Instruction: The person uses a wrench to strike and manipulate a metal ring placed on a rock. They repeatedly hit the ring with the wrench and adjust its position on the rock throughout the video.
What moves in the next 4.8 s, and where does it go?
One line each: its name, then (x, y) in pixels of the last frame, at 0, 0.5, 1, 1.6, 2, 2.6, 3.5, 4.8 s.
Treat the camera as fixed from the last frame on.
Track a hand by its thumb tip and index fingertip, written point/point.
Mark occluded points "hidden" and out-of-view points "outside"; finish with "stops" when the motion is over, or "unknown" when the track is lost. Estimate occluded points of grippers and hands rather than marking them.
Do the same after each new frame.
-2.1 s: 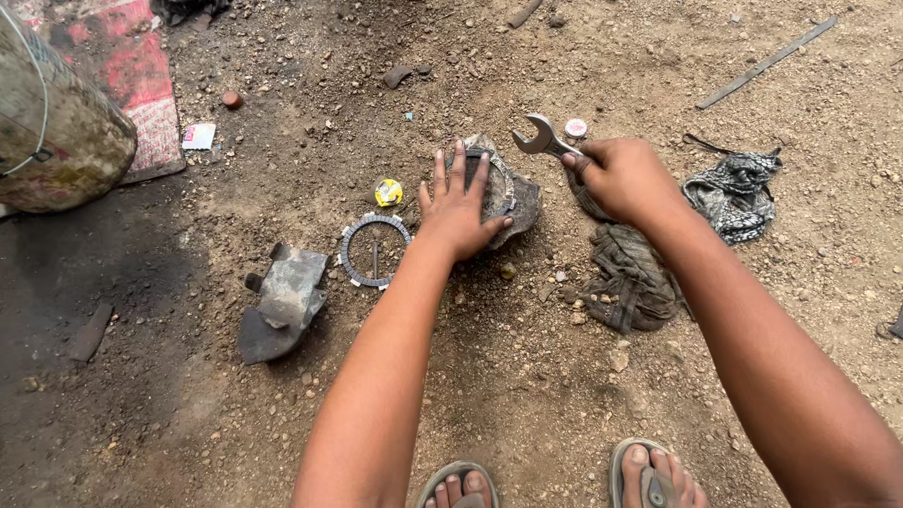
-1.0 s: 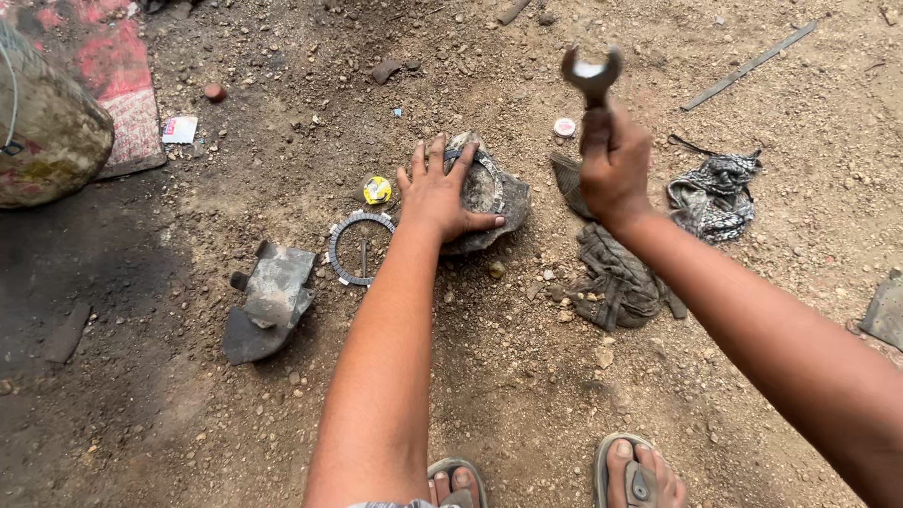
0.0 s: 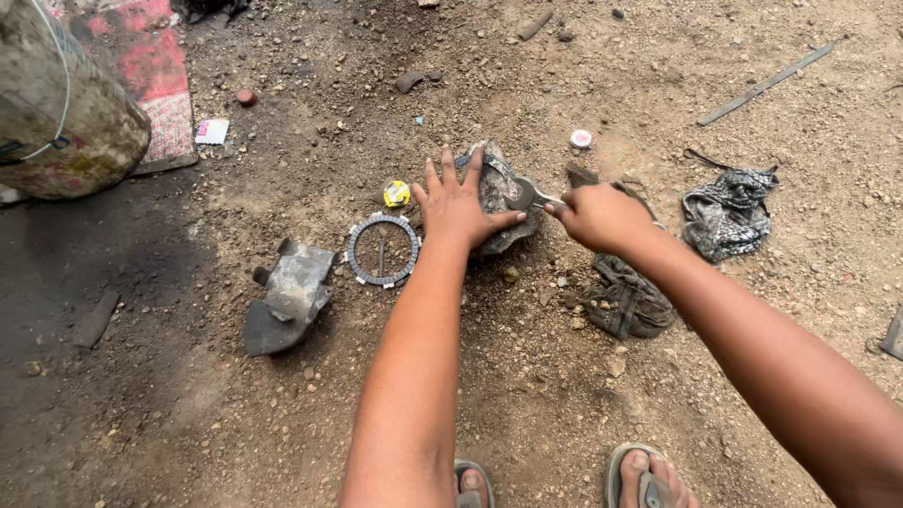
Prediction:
open-ended steel wrench: (539, 199) (562, 136) (581, 80) (554, 198) (553, 144) (536, 196) (551, 132) (569, 121)
right hand: (548, 208)/(570, 221) (580, 146)/(585, 171) (578, 105)/(588, 142) (571, 185)/(589, 201) (550, 157)/(575, 180) (549, 200)/(574, 203) (571, 145)/(583, 165) (592, 134)/(603, 154)

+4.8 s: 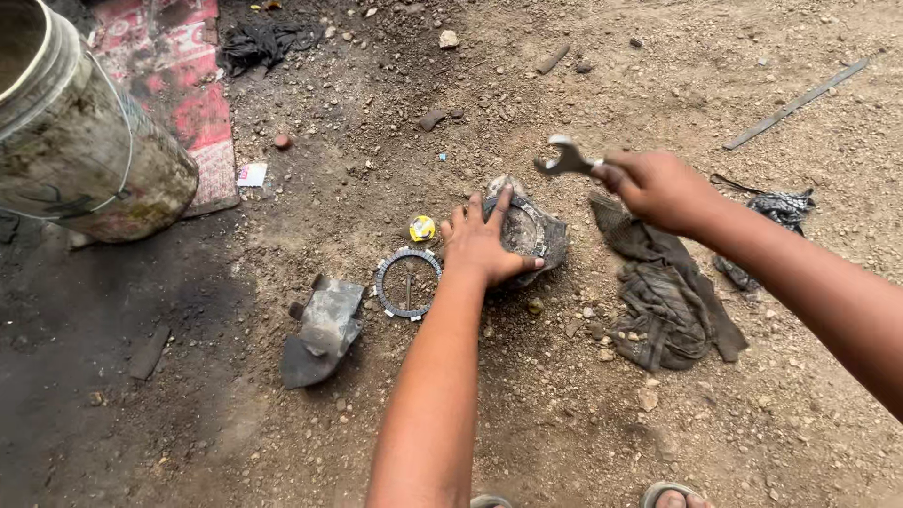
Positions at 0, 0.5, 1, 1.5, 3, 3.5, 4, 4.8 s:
open-ended steel wrench: (581, 164) (623, 117) (630, 165) (667, 107) (562, 167) (549, 140) (585, 158) (562, 254)
left hand: (541, 269)/(507, 187) (544, 273)/(511, 189) (542, 273)/(511, 190) (545, 265)/(498, 192) (535, 275)/(477, 199) stops
right hand: (603, 177)/(617, 194) (635, 155)/(634, 180) (630, 175)/(623, 201) (648, 151)/(635, 177) (576, 182)/(595, 209) (578, 162)/(606, 192) (612, 172)/(630, 200) (562, 260)/(575, 270)

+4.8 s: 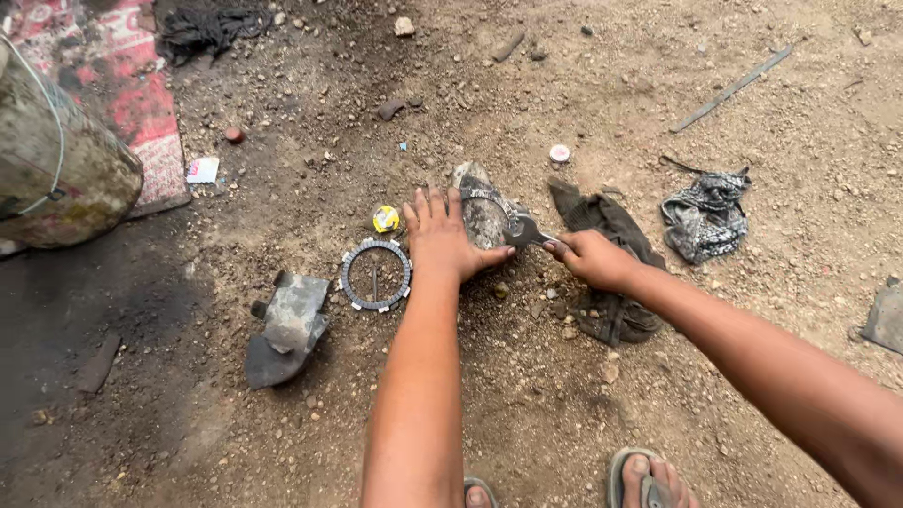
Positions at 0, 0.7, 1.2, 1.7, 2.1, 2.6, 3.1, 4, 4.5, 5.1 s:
open-ended steel wrench: (535, 236) (564, 110) (570, 150) (592, 131) (543, 209) (561, 207) (582, 163) (549, 179) (530, 224) (534, 219)
toothed metal clutch ring: (481, 222) (486, 217) (494, 219) (500, 215) (495, 215) (496, 217) (484, 210) (487, 207) (478, 210) (487, 210)
left hand: (514, 255)/(449, 185) (516, 251)/(451, 184) (522, 248)/(459, 180) (528, 248)/(464, 180) (523, 248)/(457, 180) (522, 246)/(456, 180) (512, 241)/(461, 162) (509, 248)/(461, 161) (510, 254)/(460, 166) (513, 249)/(465, 158)
right hand: (535, 242)/(548, 251) (607, 133)/(619, 163) (587, 167)/(599, 188) (612, 157)/(624, 189) (560, 218)/(566, 230) (568, 226)/(574, 244) (583, 178)/(589, 205) (570, 198)/(569, 208) (536, 234)/(557, 261) (547, 229)/(563, 233)

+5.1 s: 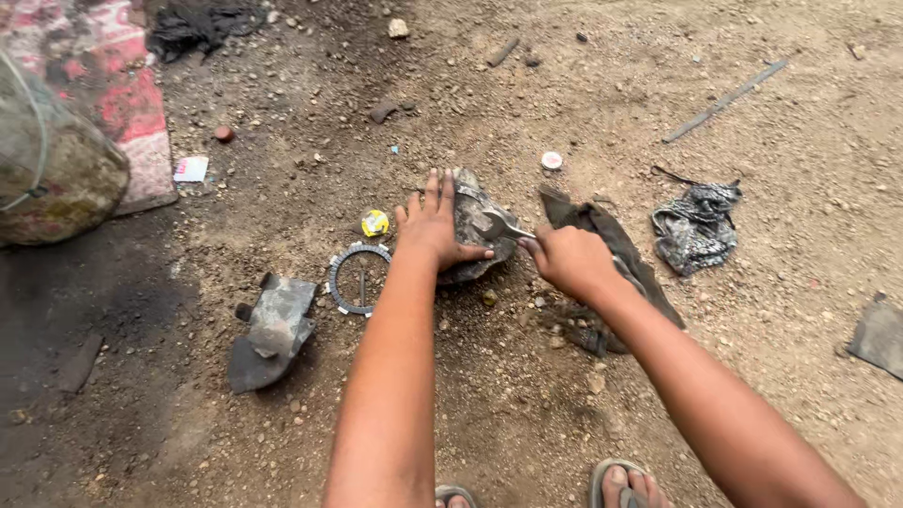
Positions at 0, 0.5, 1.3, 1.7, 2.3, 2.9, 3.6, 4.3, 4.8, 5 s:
open-ended steel wrench: (511, 229) (518, 241) (513, 196) (597, 156) (509, 226) (512, 228) (507, 239) (552, 190) (529, 200) (559, 131)
left hand: (490, 258)/(442, 168) (489, 263)/(444, 174) (485, 251)/(438, 164) (486, 260)/(441, 171) (489, 257)/(442, 167) (494, 250)/(438, 172) (495, 254)/(443, 177) (495, 246)/(427, 177) stops
right hand: (523, 239)/(539, 242) (532, 244)/(552, 258) (523, 211)/(528, 227) (554, 191)/(553, 213) (516, 247)/(528, 268) (514, 244)/(526, 261) (508, 260)/(518, 280) (557, 208)/(553, 235) (534, 216)/(554, 239) (554, 163)/(547, 199)

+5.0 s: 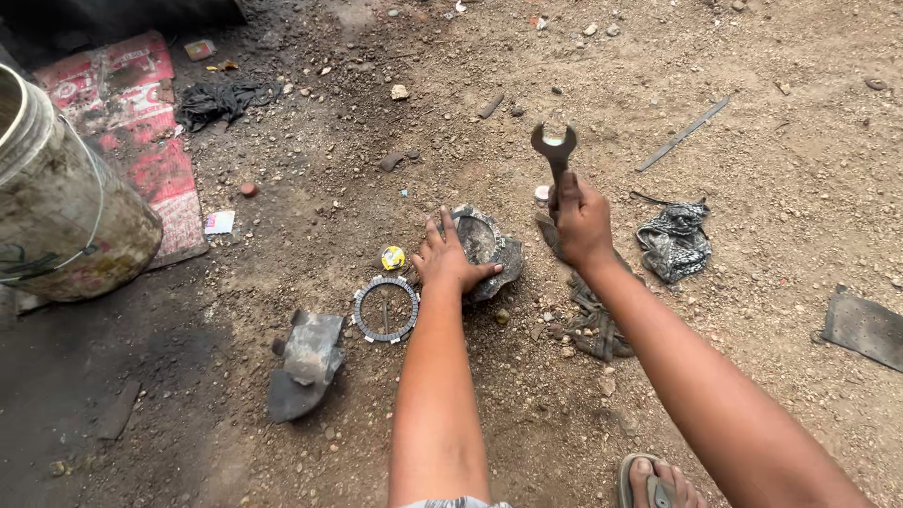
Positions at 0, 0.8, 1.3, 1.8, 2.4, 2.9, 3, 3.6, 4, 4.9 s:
open-ended steel wrench: (557, 161) (553, 199) (515, 257) (520, 257) (523, 249) (529, 244) (544, 164) (516, 265) (532, 244) (522, 256)
right hand: (556, 186)/(551, 219) (550, 222)/(552, 240) (534, 262)/(544, 280) (534, 270)/(545, 279) (538, 257)/(544, 275) (542, 253)/(560, 265) (560, 188)/(566, 213) (534, 282)/(549, 295) (550, 255)/(557, 264) (536, 262)/(551, 278)

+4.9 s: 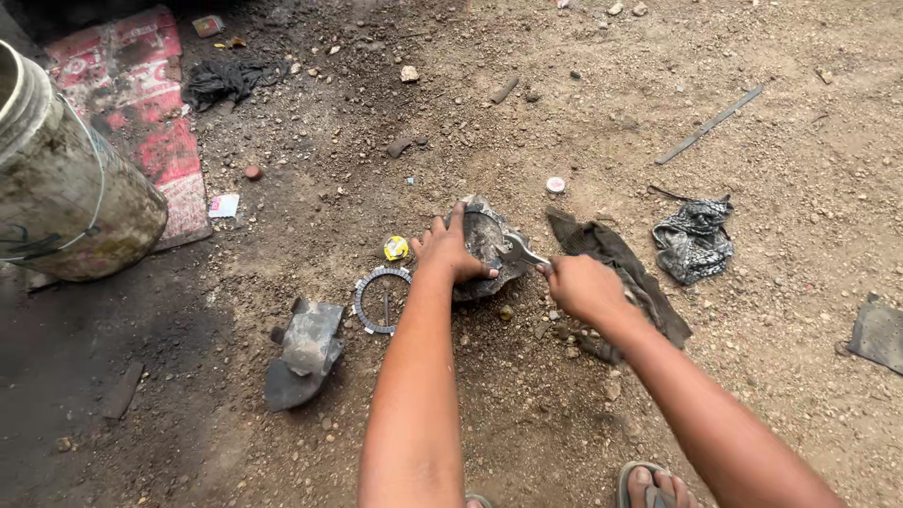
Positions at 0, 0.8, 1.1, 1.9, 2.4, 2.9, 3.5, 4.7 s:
open-ended steel wrench: (526, 253) (519, 258) (579, 146) (550, 186) (578, 168) (544, 218) (528, 225) (528, 251)
right hand: (541, 259)/(556, 276) (526, 266)/(538, 281) (576, 176)/(568, 199) (565, 205)/(563, 224) (574, 203)/(577, 216) (552, 242)/(549, 256) (542, 249)/(542, 259) (546, 261)/(543, 273)

